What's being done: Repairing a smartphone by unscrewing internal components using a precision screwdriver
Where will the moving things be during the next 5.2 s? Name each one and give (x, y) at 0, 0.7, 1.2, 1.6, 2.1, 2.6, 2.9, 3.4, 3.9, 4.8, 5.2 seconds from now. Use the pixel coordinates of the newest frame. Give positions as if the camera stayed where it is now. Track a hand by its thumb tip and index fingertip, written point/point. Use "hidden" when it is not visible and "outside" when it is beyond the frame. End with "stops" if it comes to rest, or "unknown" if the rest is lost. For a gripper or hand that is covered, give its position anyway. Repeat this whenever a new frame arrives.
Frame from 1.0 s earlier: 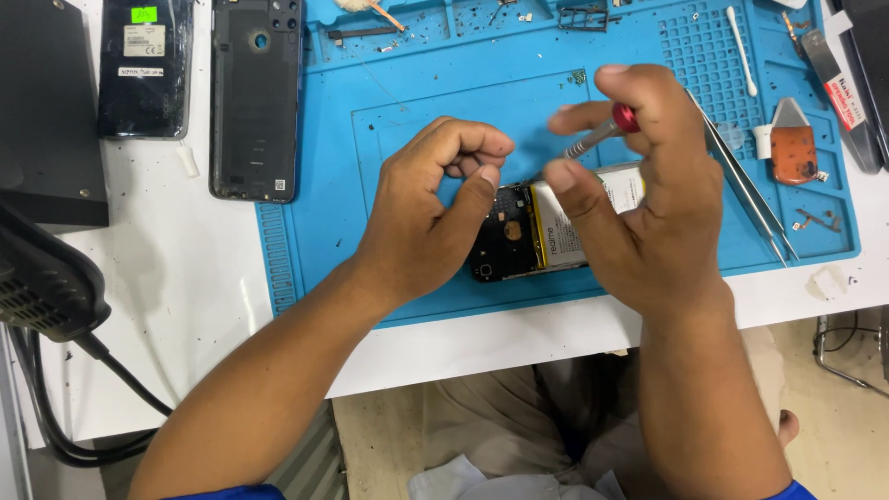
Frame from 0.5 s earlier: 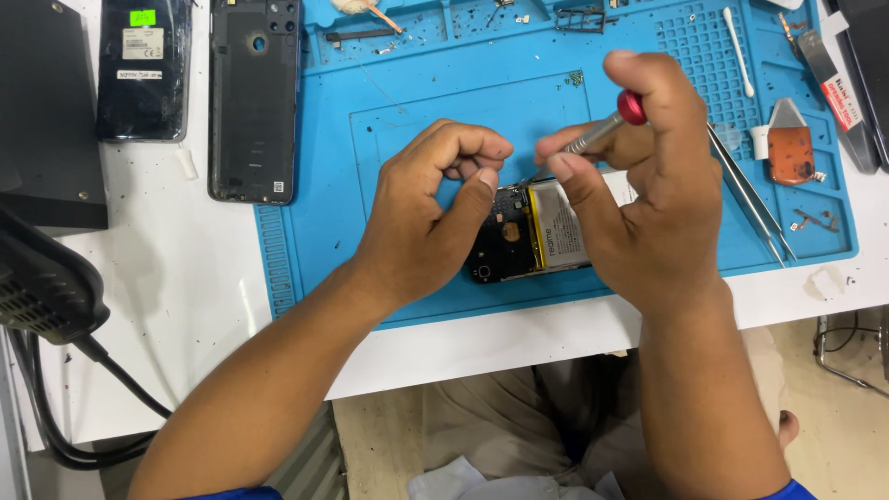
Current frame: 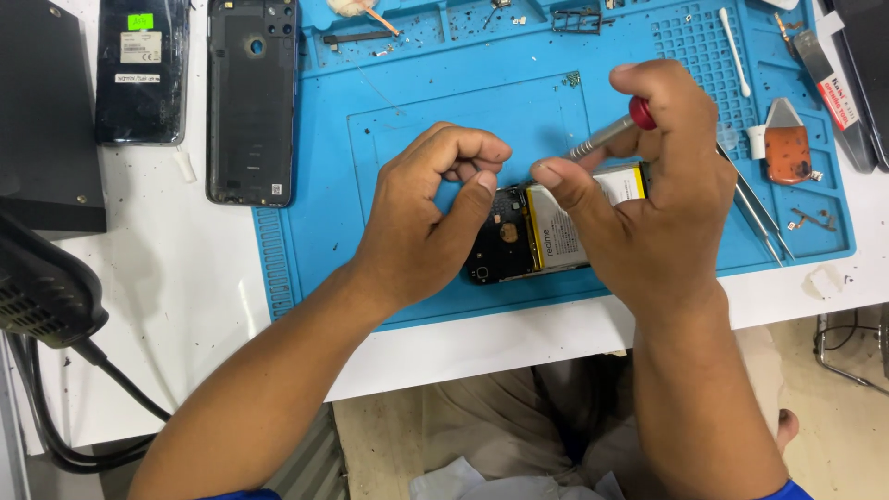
silver precision screwdriver with red cap: (589, 144) (585, 140) (595, 142) (637, 129) (639, 129) (635, 136) (636, 137) (601, 178) (581, 183) (569, 196) (566, 192)
left hand: (485, 174)/(505, 159) (495, 185)/(512, 173) (509, 184)/(512, 184) (482, 157)/(492, 179) (485, 162)/(504, 178) (485, 162)/(500, 180) (485, 170)/(506, 190) (449, 151)/(488, 157) (448, 151)/(488, 159) stops
right hand: (540, 160)/(620, 88) (561, 151)/(622, 66) (564, 150)/(655, 63) (612, 124)/(749, 51) (615, 123)/(753, 52) (608, 140)/(754, 67) (615, 135)/(749, 64) (585, 180)/(647, 100) (560, 188)/(614, 111) (561, 206)/(584, 138) (547, 197)/(581, 142)

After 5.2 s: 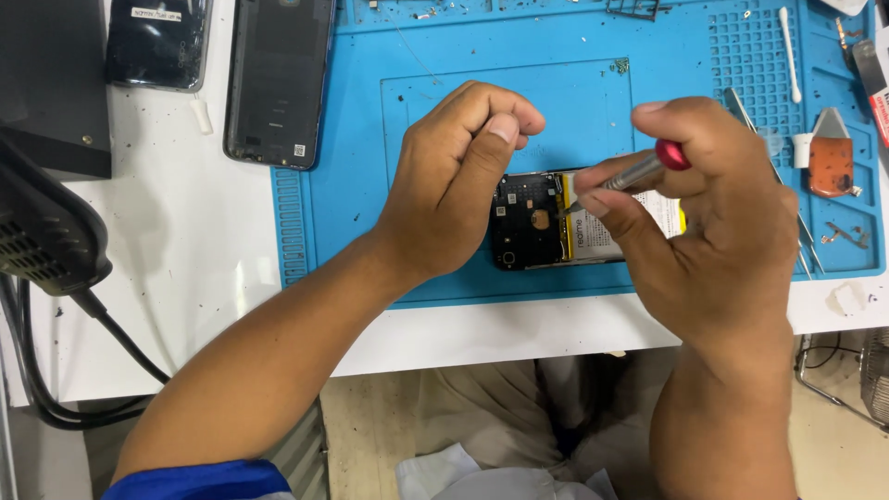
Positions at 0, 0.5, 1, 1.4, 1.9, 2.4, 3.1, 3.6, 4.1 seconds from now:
silver precision screwdriver with red cap: (625, 178) (638, 169) (648, 165) outside outside outside outside outside outside
opened smartphone with exposed battery: (601, 219) (601, 219) (601, 219) (613, 211) (608, 211) (611, 212) (617, 205) (642, 189) (630, 231)
left hand: (504, 121)/(539, 130) (527, 143)/(544, 140) (532, 148)/(549, 138) (558, 219)/(563, 166) (557, 225)/(557, 166) (570, 292)/(569, 160) (551, 256)/(585, 140) (589, 243)/(590, 98) (602, 310)/(587, 136)
right hand: (600, 182)/(651, 124) (603, 182)/(675, 120) (604, 178)/(696, 85) (882, 124)/(866, 98) outside (888, 195)/outside (865, 172)/outside (879, 169)/outside (639, 264)/(694, 152)

